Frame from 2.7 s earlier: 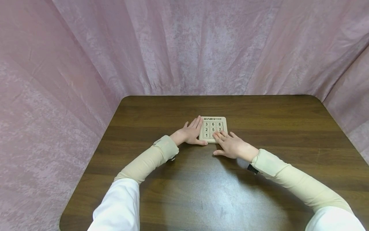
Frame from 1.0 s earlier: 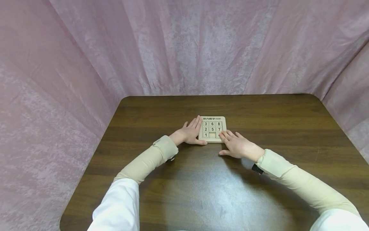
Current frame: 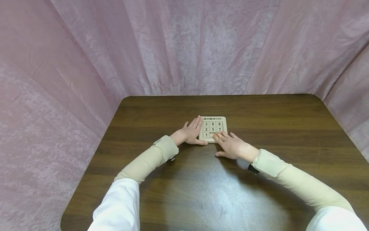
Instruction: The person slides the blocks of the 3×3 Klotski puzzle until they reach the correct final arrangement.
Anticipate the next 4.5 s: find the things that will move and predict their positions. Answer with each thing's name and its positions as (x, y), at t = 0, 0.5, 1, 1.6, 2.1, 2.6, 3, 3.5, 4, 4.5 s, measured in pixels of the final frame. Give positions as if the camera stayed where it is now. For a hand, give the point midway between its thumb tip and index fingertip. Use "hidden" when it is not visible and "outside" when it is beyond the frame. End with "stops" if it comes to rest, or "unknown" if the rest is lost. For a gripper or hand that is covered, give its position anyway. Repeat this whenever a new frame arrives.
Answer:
right hand: (212, 144) (207, 145) (205, 144) (204, 144) (206, 144) (208, 144) (210, 144) (211, 144) (207, 142) (204, 141)

